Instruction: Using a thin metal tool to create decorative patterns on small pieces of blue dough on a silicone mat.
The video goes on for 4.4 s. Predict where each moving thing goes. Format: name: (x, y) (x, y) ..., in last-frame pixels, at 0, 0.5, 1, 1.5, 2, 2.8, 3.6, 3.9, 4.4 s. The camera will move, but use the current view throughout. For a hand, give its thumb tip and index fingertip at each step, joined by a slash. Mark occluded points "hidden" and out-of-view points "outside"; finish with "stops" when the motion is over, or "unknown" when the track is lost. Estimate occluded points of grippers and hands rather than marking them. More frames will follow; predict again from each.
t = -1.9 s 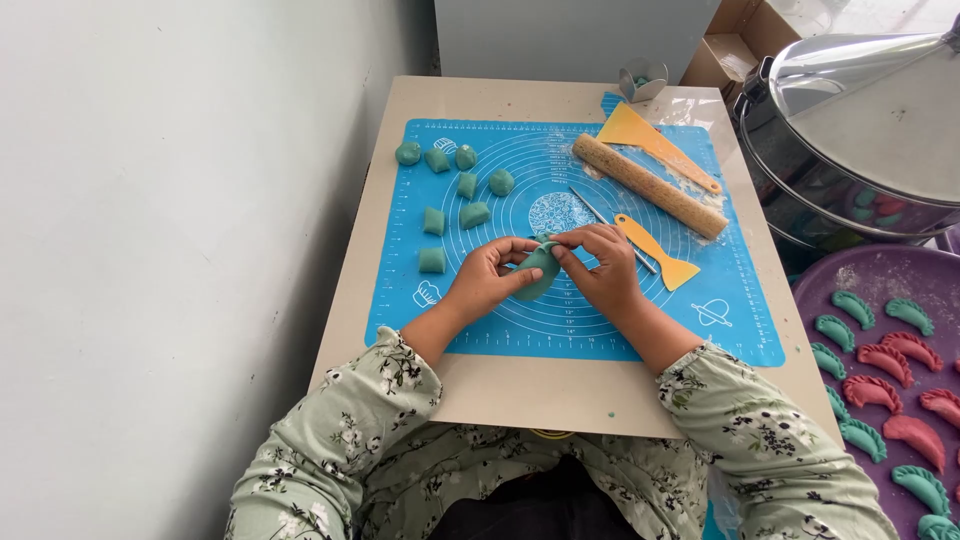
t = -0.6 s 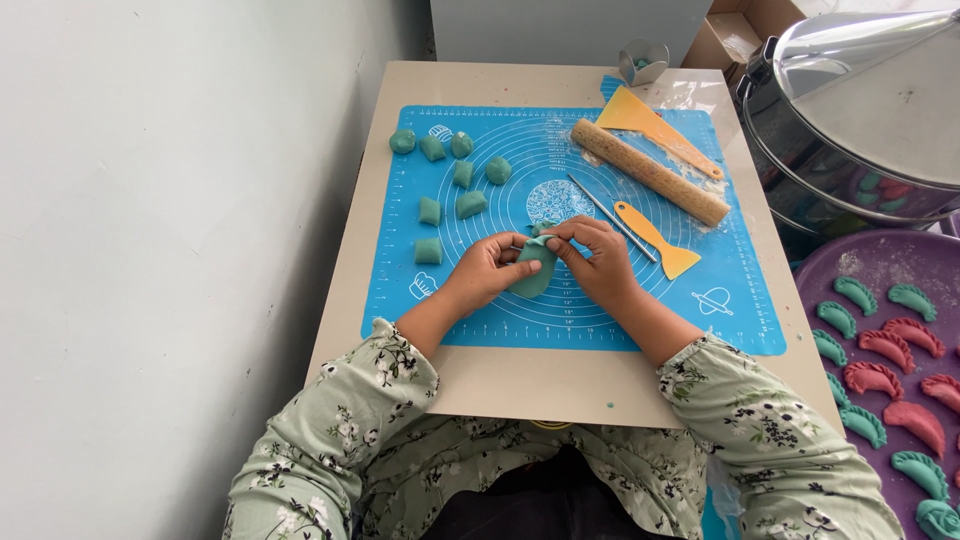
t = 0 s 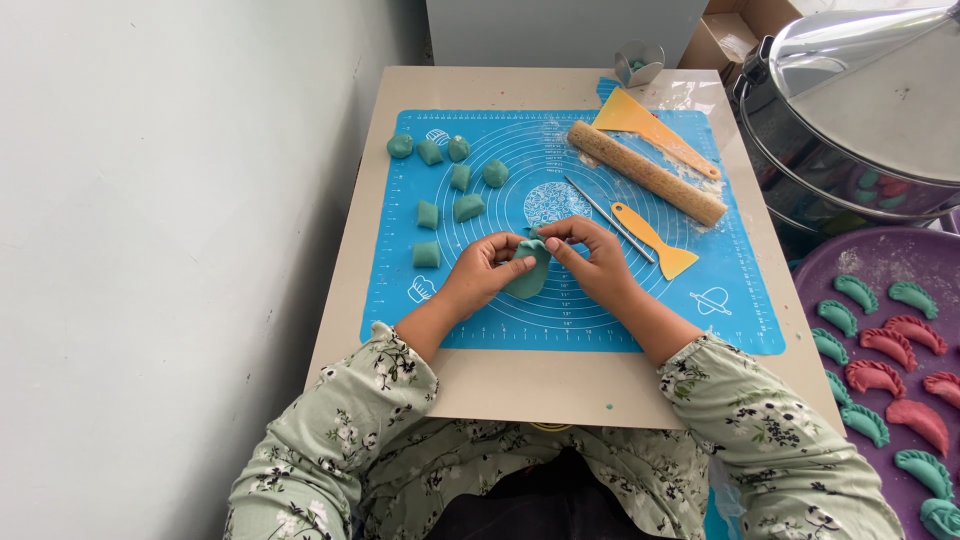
left hand: (533, 259)/(534, 245) (533, 261)/(536, 247) (525, 245)/(534, 244) (520, 249)/(528, 250) (519, 244)/(530, 245) (528, 253)/(532, 248) stops

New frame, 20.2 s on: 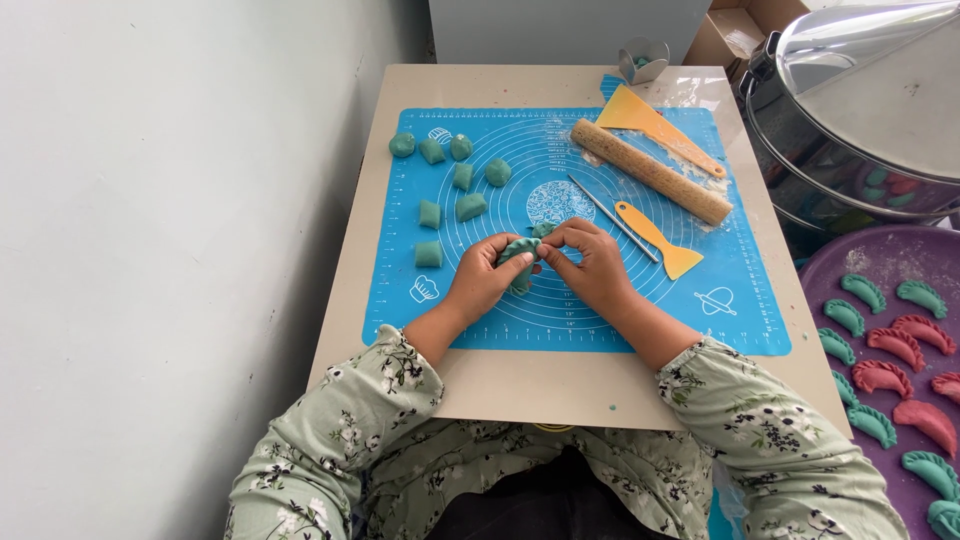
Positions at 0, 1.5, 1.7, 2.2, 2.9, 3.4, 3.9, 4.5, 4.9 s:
thin metal tool: hidden (613, 202) (625, 209) (587, 230) (577, 239) (578, 236) (574, 244) (553, 227) (560, 241)
left hand: (532, 253)/(536, 246) (535, 271)/(524, 235) (536, 286)/(535, 252) (533, 280)/(531, 248) (531, 281)/(530, 249) (527, 278)/(510, 256) (528, 281)/(517, 248) (530, 280)/(540, 237) (534, 265)/(531, 218)
right hand: (542, 244)/(537, 244) (614, 211)/(603, 210) (613, 218)/(609, 212) (575, 237)/(573, 235) (563, 244)/(562, 244) (563, 242)/(562, 242) (561, 250)/(559, 250) (561, 242)/(556, 230) (541, 247)/(537, 233)

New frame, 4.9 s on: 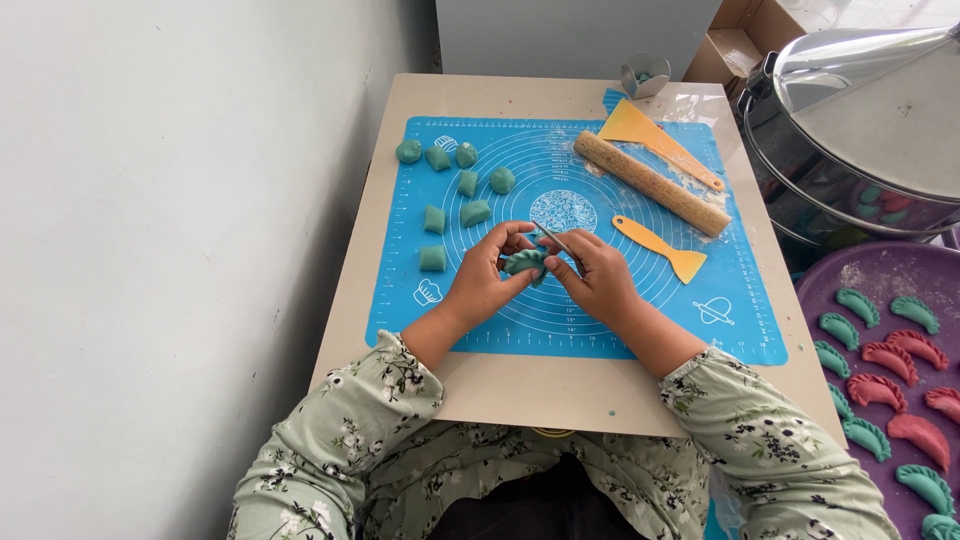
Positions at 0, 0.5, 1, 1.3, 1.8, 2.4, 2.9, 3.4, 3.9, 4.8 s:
teal dough dumpling with crimped edge: (526, 264) (531, 266) (535, 276) (540, 258) (553, 252) (553, 253) (553, 265) (556, 271) (554, 287) (556, 284)
thin metal tool: (562, 247) (565, 250) (561, 241) (617, 199) (615, 221) (675, 198) (661, 191) (644, 194) (617, 199) (608, 202)
left hand: (537, 271)/(535, 225) (540, 267)/(528, 224) (533, 262)/(539, 261) (548, 243)/(557, 244) (559, 242)/(565, 236) (555, 236)/(569, 238) (561, 242)/(572, 249) (564, 249)/(578, 259) (560, 264)/(573, 274) (565, 263)/(578, 270)
right hand: (544, 253)/(540, 240) (540, 258)/(540, 246) (547, 259)/(544, 244) (616, 217)/(623, 195) (611, 215)/(604, 204) (654, 209)/(632, 213) (627, 212)/(627, 207) (611, 222)/(610, 215) (595, 232)/(588, 222) (591, 232)/(584, 224)

